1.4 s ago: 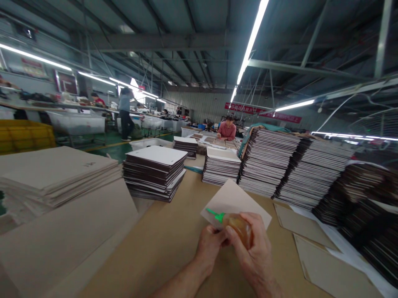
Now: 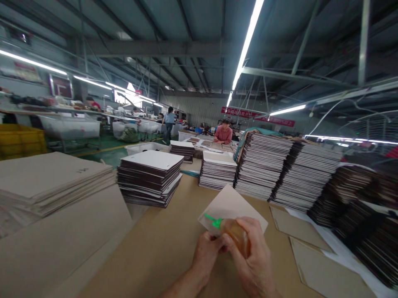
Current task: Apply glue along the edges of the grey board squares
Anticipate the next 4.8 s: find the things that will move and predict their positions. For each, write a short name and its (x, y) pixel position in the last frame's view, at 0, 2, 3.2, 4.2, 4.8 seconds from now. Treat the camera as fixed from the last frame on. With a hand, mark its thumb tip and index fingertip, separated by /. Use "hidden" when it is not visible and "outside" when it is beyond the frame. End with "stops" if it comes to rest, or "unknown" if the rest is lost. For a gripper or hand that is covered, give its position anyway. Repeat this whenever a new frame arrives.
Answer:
glue bottle with green nozzle: (234, 234) (263, 214) (267, 210) (273, 213) (286, 223)
grey board square: (233, 215) (234, 228) (236, 227) stops
right hand: (234, 233)/(239, 221) (259, 212)/(269, 204) (264, 211)/(272, 200) (271, 214)/(276, 204) (282, 221)/(286, 211)

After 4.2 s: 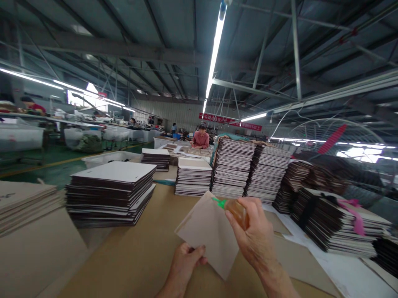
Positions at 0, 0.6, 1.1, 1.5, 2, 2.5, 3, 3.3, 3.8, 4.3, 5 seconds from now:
glue bottle with green nozzle: (236, 212) (246, 219) (250, 221) (258, 229) (268, 239) (270, 241) (279, 250) (281, 251) (276, 262) (278, 252) (275, 255)
right hand: (234, 213)/(239, 203) (242, 218)/(247, 208) (248, 221)/(252, 213) (255, 228)/(259, 220) (264, 236)/(267, 228) (265, 238)/(269, 229) (272, 245)/(275, 238) (274, 246)/(278, 238) (273, 256)/(275, 247) (274, 254)/(278, 244) (271, 255)/(274, 246)

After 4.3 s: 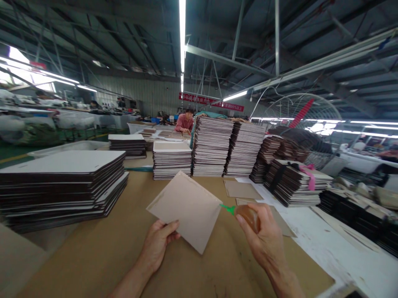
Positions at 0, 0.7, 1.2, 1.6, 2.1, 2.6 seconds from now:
glue bottle with green nozzle: (246, 217) (244, 220) (245, 228) (231, 245) (232, 240) (227, 250)
right hand: (242, 219)/(246, 211) (240, 221)/(244, 212) (241, 226)/(248, 216) (227, 244)/(229, 233) (228, 244)/(230, 232) (225, 250)/(225, 239)

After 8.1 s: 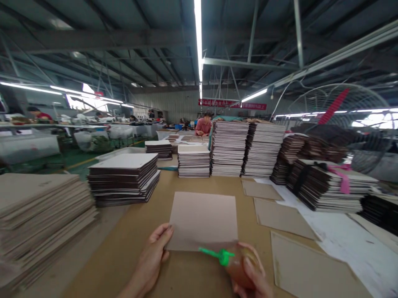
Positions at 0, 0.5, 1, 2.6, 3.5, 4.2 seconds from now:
glue bottle with green nozzle: (240, 267) (241, 257) (252, 248) (197, 227) (203, 222) (214, 203)
grey board square: (203, 222) (208, 214) (199, 197) (205, 206) (207, 205) (206, 210)
left hand: (173, 226)/(175, 227) (183, 230)/(178, 226) (193, 206)/(195, 207) (199, 220)/(203, 219) (203, 219)/(207, 219) (205, 221)/(209, 222)
right hand: (246, 258)/(241, 246) (245, 249)/(240, 238) (255, 239)/(255, 233) (195, 228)/(198, 216) (201, 222)/(203, 210) (212, 203)/(217, 192)

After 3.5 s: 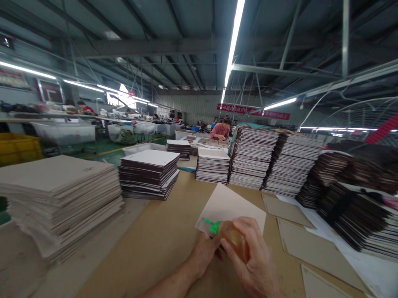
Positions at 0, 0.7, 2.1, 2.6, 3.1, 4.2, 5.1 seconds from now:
glue bottle with green nozzle: (233, 238) (248, 219) (259, 211) (253, 211) (273, 217) (301, 236) (318, 250)
grey board square: (231, 217) (228, 222) (231, 225) (229, 227) (233, 226) (234, 225) (232, 221)
left hand: (227, 232)/(229, 232) (228, 235)/(230, 236) (229, 235)/(231, 240) (229, 236)/(231, 237) (229, 236)/(230, 241) (229, 236)/(228, 248) (228, 234)/(227, 254)
right hand: (230, 238)/(233, 224) (245, 219)/(251, 208) (255, 210)/(260, 199) (252, 211)/(258, 201) (267, 215)/(273, 204) (295, 233)/(300, 225) (316, 247)/(321, 240)

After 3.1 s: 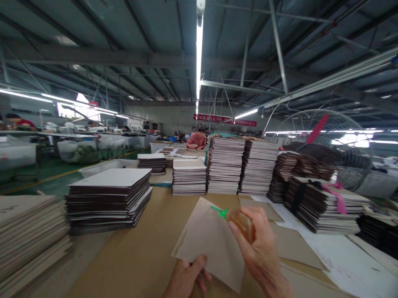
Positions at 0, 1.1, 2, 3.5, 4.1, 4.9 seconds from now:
glue bottle with green nozzle: (240, 223) (265, 236) (280, 246) (290, 257) (274, 288) (270, 294)
grey board square: (210, 241) (211, 240) (209, 236) (205, 233) (206, 233) (199, 229)
left hand: (206, 254)/(209, 259) (206, 254)/(207, 268) (205, 252)/(206, 276) (201, 247)/(199, 249) (201, 249)/(199, 250) (198, 245)/(196, 247)
right hand: (235, 223)/(239, 211) (260, 235)/(264, 226) (278, 244)/(282, 235) (284, 254)/(291, 244) (270, 285)/(271, 269) outside/(270, 279)

